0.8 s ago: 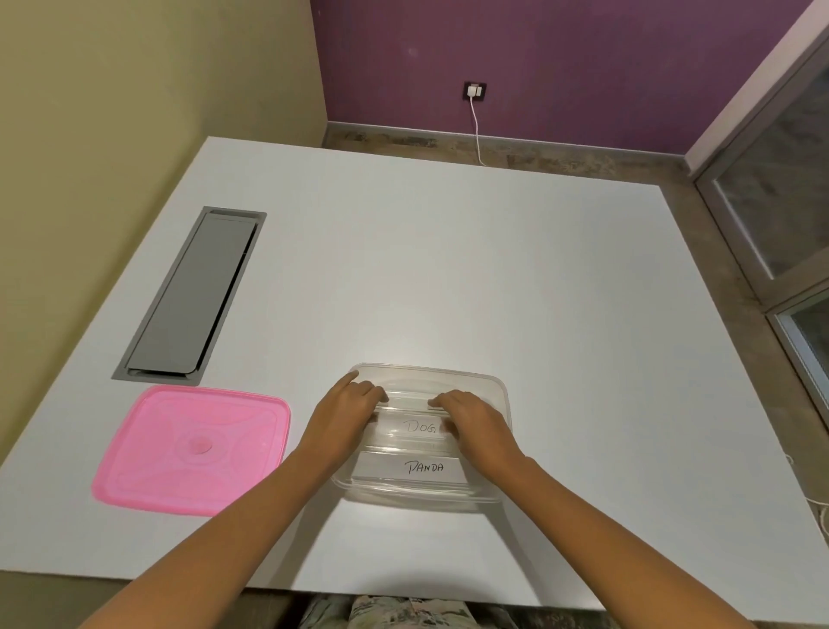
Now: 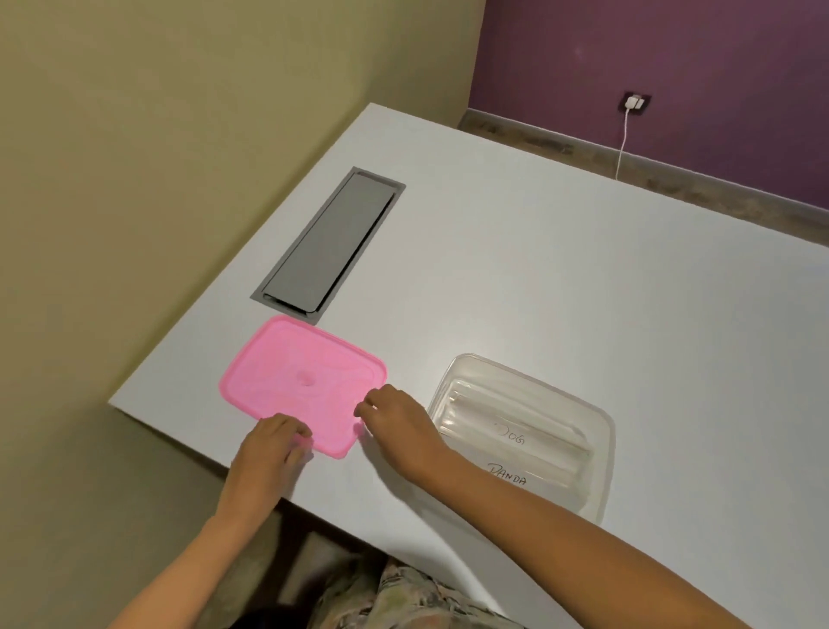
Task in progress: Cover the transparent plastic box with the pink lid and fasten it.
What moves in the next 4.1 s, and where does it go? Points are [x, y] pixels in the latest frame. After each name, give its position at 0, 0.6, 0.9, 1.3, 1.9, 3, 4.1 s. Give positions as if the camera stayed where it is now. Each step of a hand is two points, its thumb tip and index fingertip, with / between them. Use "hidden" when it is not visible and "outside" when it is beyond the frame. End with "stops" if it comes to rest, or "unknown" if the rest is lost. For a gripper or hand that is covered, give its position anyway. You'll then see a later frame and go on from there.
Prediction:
pink plastic lid: [304, 383] [304, 383] [298, 374] [332, 318] [495, 363] [523, 444] [518, 436]
left hand: [307, 453]/[307, 446] [300, 465]/[304, 455] [294, 426]/[296, 429] [284, 336]/[234, 300] [399, 343]/[405, 322] [441, 428]/[436, 407] [448, 419]/[436, 385]
right hand: [390, 446]/[375, 435] [354, 478]/[347, 467] [342, 424]/[338, 430] [394, 348]/[385, 337] [614, 363]/[623, 349] [632, 441]/[634, 428] [627, 430]/[618, 411]

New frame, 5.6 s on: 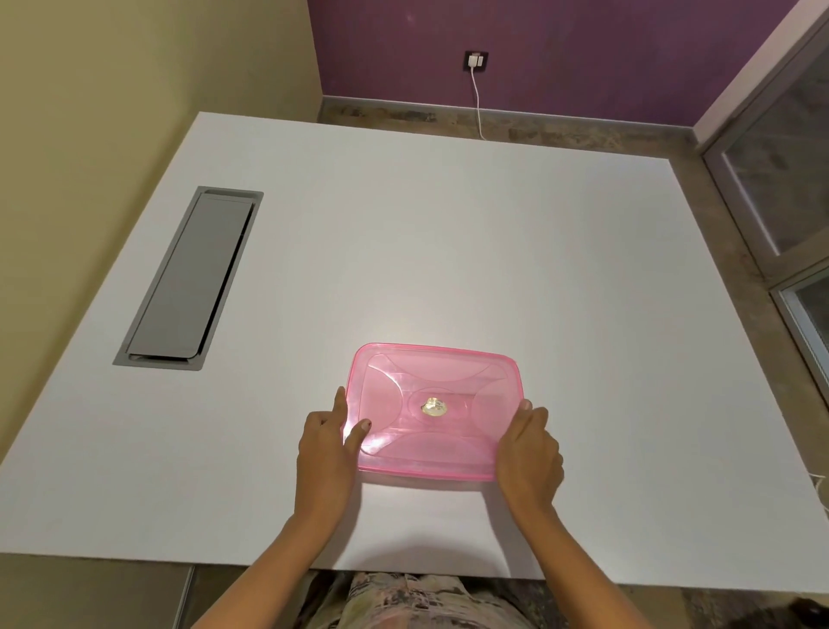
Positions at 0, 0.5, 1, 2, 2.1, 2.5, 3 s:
pink plastic lid: [434, 410] [432, 410] [435, 411] [435, 407] [437, 407] [435, 407] [437, 435]
left hand: [363, 419]/[340, 383] [351, 425]/[347, 420] [337, 417]/[343, 426] [355, 361]/[354, 355] [363, 342]/[365, 347] [358, 341]/[367, 352] [348, 404]/[351, 413]
right hand: [530, 404]/[524, 425] [530, 403]/[526, 424] [394, 344]/[396, 349] [475, 344]/[474, 360] [509, 343]/[505, 362] [517, 350]/[507, 359] [526, 401]/[523, 415]

